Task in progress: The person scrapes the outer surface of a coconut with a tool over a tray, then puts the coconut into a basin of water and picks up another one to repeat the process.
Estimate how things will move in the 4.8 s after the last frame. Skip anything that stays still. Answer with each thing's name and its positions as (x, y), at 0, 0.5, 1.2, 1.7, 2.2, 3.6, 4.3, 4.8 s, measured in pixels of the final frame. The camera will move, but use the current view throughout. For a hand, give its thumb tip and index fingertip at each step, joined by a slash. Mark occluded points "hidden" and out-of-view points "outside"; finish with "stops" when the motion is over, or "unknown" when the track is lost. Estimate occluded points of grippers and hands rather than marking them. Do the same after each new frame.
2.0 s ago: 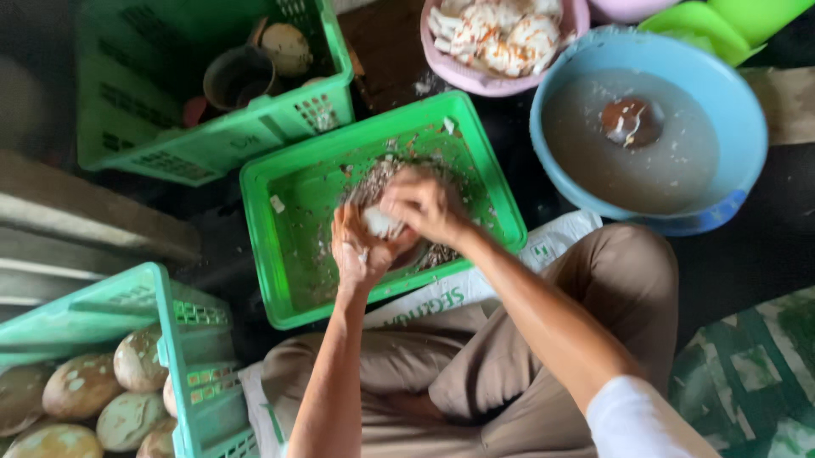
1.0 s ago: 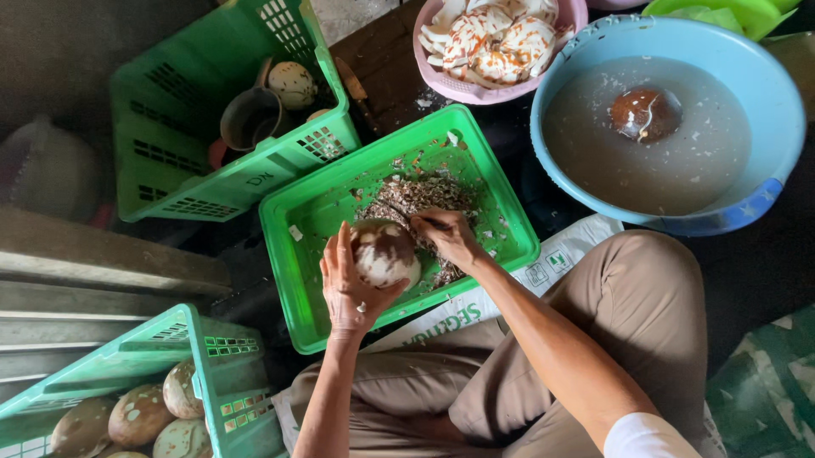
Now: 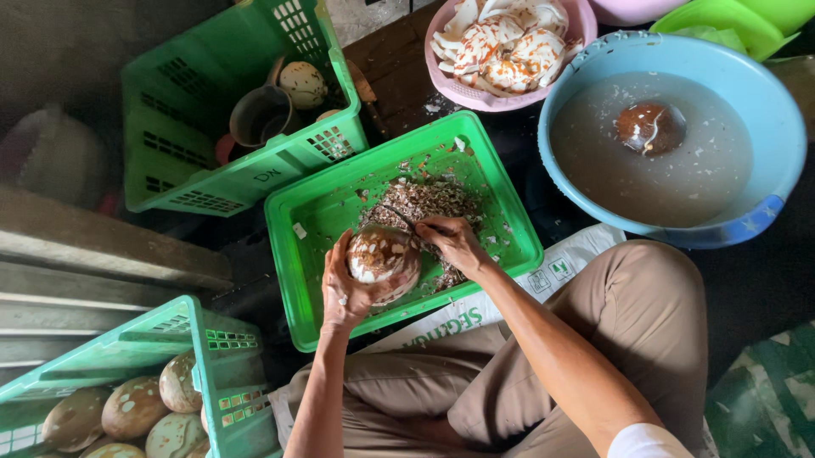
small metal peeler: (404, 220) (422, 235) (415, 231) (408, 239) hidden hidden hidden hidden
left hand: (402, 281)/(349, 229) (388, 248)/(360, 222) (382, 252)/(355, 230) (384, 247)/(351, 229) (396, 281)/(332, 234) outside outside outside
right hand: (414, 230)/(409, 227) (421, 237)/(418, 238) (426, 239)/(411, 212) (412, 241)/(409, 240) (428, 231)/(421, 228) (407, 233)/(401, 235) (391, 251)/(386, 253) (398, 226)/(389, 220)

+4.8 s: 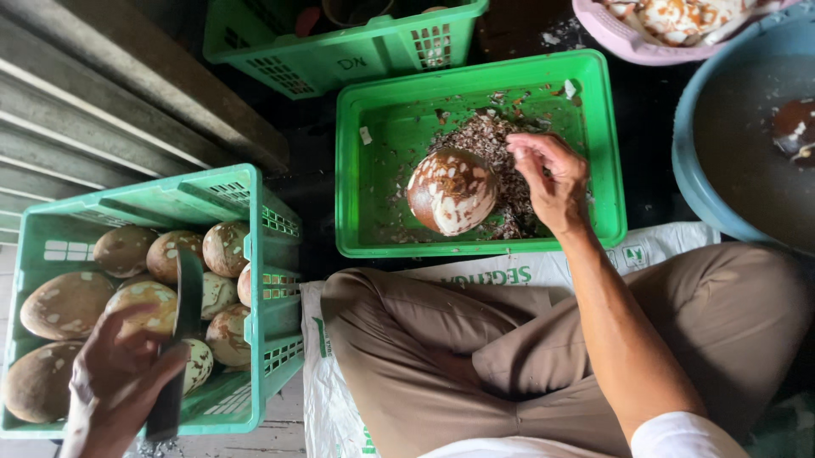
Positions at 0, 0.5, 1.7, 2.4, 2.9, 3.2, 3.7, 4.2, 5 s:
partly peeled brown and white coconut: (452, 192) (452, 192) (463, 188) (456, 182) (464, 179) (463, 186) (466, 181) stops
large dark-bladed knife: (181, 337) (466, 101) (508, 166) (476, 167) (485, 162) (493, 169) (508, 167) (509, 164) (503, 157)
left hand: (186, 350)/(161, 309) (491, 174)/(474, 120) (492, 228)/(442, 136) (496, 212)/(437, 146) (500, 211)/(440, 145) (497, 218)/(440, 150) (498, 211)/(440, 144) (493, 213)/(438, 147) (486, 212)/(445, 140)
right hand: (519, 150)/(510, 141) (497, 181)/(465, 182) (517, 190)/(517, 194) (499, 198)/(506, 202) (503, 185)/(510, 195) (504, 192)/(514, 202) (516, 188)/(513, 201) (523, 187)/(516, 207) (520, 173)/(518, 199)

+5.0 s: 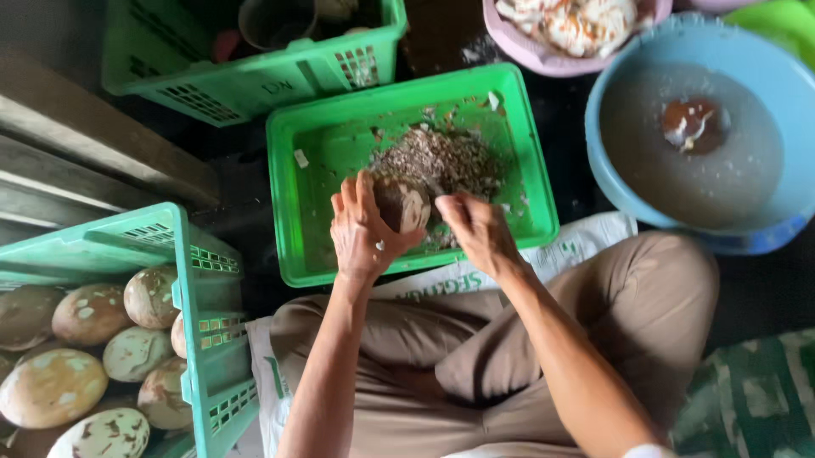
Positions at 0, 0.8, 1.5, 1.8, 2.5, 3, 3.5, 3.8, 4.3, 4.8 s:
large dark-bladed knife: (427, 182) (414, 185) (399, 205) (416, 189) (415, 193) (407, 191) (404, 170) (410, 164) (446, 162) (445, 165)
left hand: (420, 238)/(367, 175) (418, 246)/(369, 183) (417, 245)/(363, 176) (419, 244)/(366, 177) (419, 243)/(374, 178) (407, 228)/(373, 174) (418, 241)/(369, 173) (419, 242)/(371, 176) (412, 252)/(374, 173) (423, 251)/(370, 169)
right hand: (444, 197)/(447, 220) (436, 205)/(446, 227) (422, 221)/(441, 235) (436, 208)/(451, 229) (439, 212)/(448, 230) (433, 210)/(446, 217) (432, 190)/(451, 211) (439, 184)/(456, 208) (464, 177)/(474, 215) (463, 190)/(472, 219)

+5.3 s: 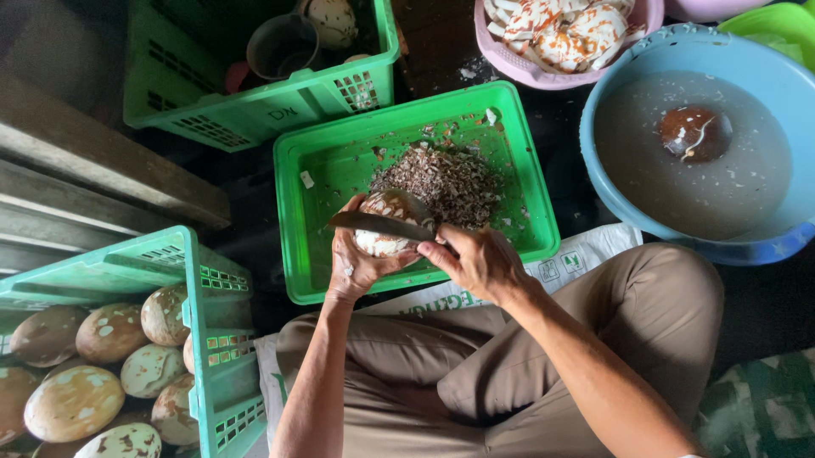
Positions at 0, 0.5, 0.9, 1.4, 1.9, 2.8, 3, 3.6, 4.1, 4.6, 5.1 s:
large dark-bladed knife: (395, 228) (399, 219) (416, 205) (418, 200) (425, 208) (392, 210) (414, 191) (491, 168) (492, 171) (493, 187) (493, 187)
left hand: (415, 263)/(365, 197) (422, 267)/(363, 184) (420, 264)/(365, 193) (414, 267)/(370, 196) (414, 266)/(370, 192) (419, 259)/(369, 190) (420, 256)/(370, 191) (421, 259)/(370, 189) (406, 266)/(358, 197) (403, 268)/(356, 197) (401, 268)/(345, 198)
right hand: (423, 243)/(440, 251) (429, 237)/(450, 250) (444, 222)/(461, 243) (437, 206)/(456, 235) (449, 215)/(462, 242) (422, 227)/(442, 247) (440, 203)/(453, 230) (495, 187)/(519, 158) (500, 203)/(507, 176) (464, 245)/(458, 223) (435, 206)/(431, 189)

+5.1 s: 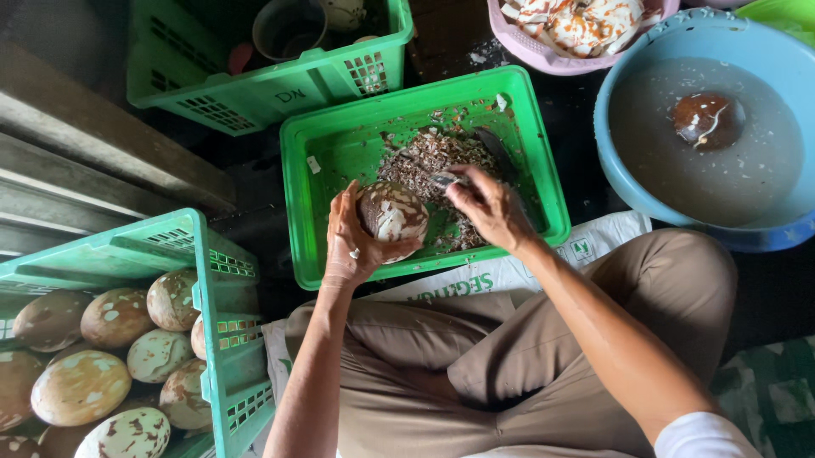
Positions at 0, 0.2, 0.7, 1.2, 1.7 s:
small metal peeler: (447, 181) (395, 192) (357, 196) (358, 191) (374, 179)
left hand: (414, 252)/(357, 180) (417, 251)/(364, 185) (412, 252)/(366, 193) (411, 246)/(369, 194) (418, 245)/(364, 188)
right hand: (450, 190)/(445, 173) (415, 208)/(410, 188) (374, 200)/(375, 199) (372, 195)/(376, 194) (390, 187)/(392, 190)

